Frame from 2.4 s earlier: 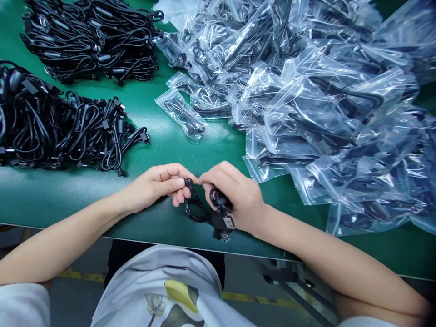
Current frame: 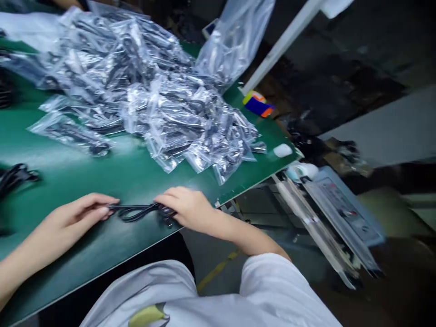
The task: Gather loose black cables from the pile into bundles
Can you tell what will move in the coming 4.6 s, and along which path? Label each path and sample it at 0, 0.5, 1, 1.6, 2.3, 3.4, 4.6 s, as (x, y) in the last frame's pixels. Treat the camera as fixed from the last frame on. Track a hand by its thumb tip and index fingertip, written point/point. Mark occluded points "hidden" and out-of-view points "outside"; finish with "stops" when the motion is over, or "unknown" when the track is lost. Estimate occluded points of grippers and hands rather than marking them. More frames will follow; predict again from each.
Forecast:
coiled black cable: (142, 212) (191, 181) hidden hidden hidden (196, 180) (196, 180)
coiled black cable: (167, 214) (211, 182) (110, 178) outside outside stops
coiled black cable: hidden hidden (17, 192) outside outside (66, 192) (77, 162)
left hand: (112, 215)/(116, 208) (44, 204)/(50, 196) (11, 200)/(10, 197) (8, 212)/(28, 204) outside (33, 198)/(35, 196) (84, 213)/(86, 215)
right hand: (173, 206)/(158, 202) (213, 181)/(201, 178) (93, 186)/(89, 185) outside outside (68, 196)/(77, 212) (80, 172)/(66, 176)

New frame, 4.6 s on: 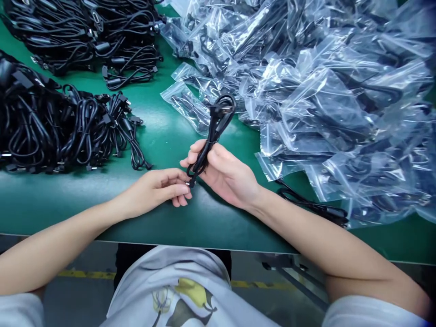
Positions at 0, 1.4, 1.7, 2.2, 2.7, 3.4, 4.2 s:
coiled black cable: (211, 138) (216, 140) (229, 150) (221, 164) (201, 170) (200, 168) (217, 165)
coiled black cable: (136, 145) (136, 145) (136, 145) (164, 157) (181, 176) (181, 177) (194, 161)
left hand: (193, 190)/(190, 190) (183, 186)/(177, 185) (174, 175)/(170, 174) (171, 173)/(165, 169) (166, 162)/(159, 150) (165, 164)/(164, 156) (185, 204)/(178, 189)
right hand: (206, 149)/(193, 149) (207, 151)/(197, 152) (206, 152)/(204, 159) (192, 163)/(184, 166) (180, 183)/(179, 178) (180, 184)/(179, 177) (189, 168)/(189, 162)

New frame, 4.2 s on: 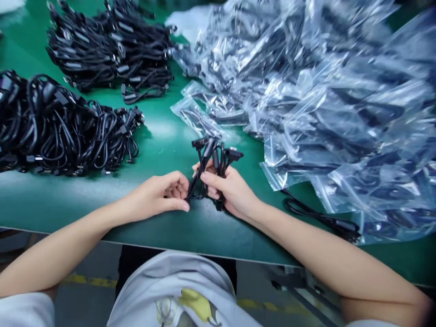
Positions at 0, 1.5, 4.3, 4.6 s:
coiled black cable: (322, 218) (322, 218) (340, 182) (368, 172)
coiled black cable: (202, 168) (165, 113) hidden hidden
left hand: (192, 209)/(185, 195) (164, 153)/(163, 138) unknown
right hand: (197, 175)/(196, 170) (204, 163)/(194, 161) (365, 195)/(342, 169) (401, 178)/(378, 158)

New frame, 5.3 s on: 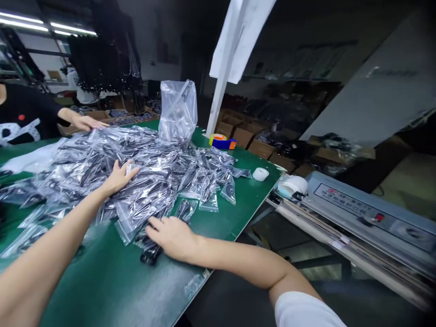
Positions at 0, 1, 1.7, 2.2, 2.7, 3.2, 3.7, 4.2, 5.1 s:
coiled black cable: (153, 249) (151, 187) (149, 189) (108, 163) (84, 148) (135, 141) (81, 132) (33, 276) (149, 244)
large clear plastic bag: (178, 113) (177, 111) (191, 114) (205, 120) (192, 108) stops
heap of bagged cables: (123, 177) (107, 161) (107, 161) (107, 161) (139, 180) (154, 175) (127, 151) (100, 172) (41, 223)
left hand: (138, 166)/(131, 160) (161, 182)/(160, 191) (162, 186)/(164, 193) unknown
right hand: (160, 235)/(150, 232) (175, 127)/(186, 115) (195, 118)/(199, 114) (213, 122)/(216, 120) (121, 184)/(115, 171) (157, 163)/(152, 159) unknown

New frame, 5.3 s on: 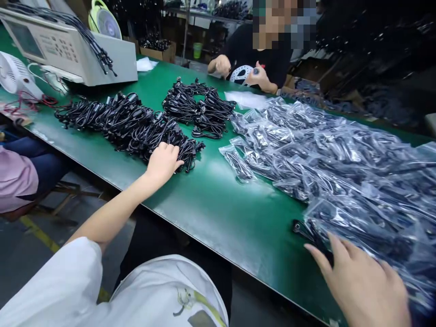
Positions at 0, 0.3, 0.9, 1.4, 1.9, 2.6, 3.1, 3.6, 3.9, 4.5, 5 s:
coiled black cable: (183, 156) (190, 155) (243, 188) (235, 188) (233, 190) (227, 195) (242, 181) (259, 184) (259, 183) (265, 193) (271, 195)
coiled black cable: hidden hidden hidden hidden hidden hidden hidden hidden hidden (195, 149) (246, 193)
left hand: (183, 160)/(179, 152) (190, 158)/(188, 155) (234, 186)/(233, 173) (232, 176)/(225, 176) (231, 173)/(228, 178) (227, 185)/(228, 178) (230, 172)/(228, 173) (241, 207)/(234, 209) (240, 208)/(233, 209) (204, 161)/(203, 151) (238, 197)/(234, 194)

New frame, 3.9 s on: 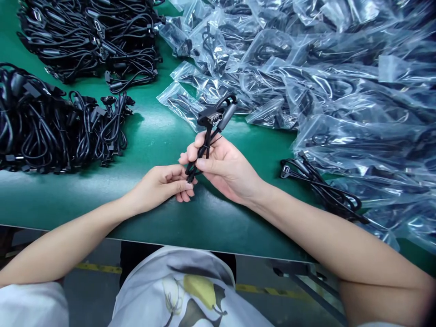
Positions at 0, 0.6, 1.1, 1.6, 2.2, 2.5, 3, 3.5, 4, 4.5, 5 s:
coiled black cable: (210, 136) (223, 147) (231, 150) (208, 161) (211, 160) (226, 148) (229, 146) stops
coiled black cable: hidden (99, 120) (196, 161) (188, 178) (191, 165) (204, 148) stops
left hand: (197, 184)/(190, 189) (130, 133)/(120, 118) (187, 173)/(184, 167) (179, 165)/(179, 147) (175, 156)/(177, 146) (191, 194)/(184, 178) (190, 189)/(186, 178) (190, 190)/(186, 177) (188, 190)/(186, 177) (188, 188)/(189, 180) (190, 190)/(188, 176)
right hand: (193, 161)/(199, 146) (197, 143)/(197, 159) (195, 147)/(183, 149) (174, 173)/(179, 172) (183, 163)/(184, 166) (201, 140)/(200, 137) (201, 139)/(198, 144) (202, 142)/(198, 142) (202, 145)/(198, 148) (200, 147)/(199, 151) (204, 140)/(201, 144)

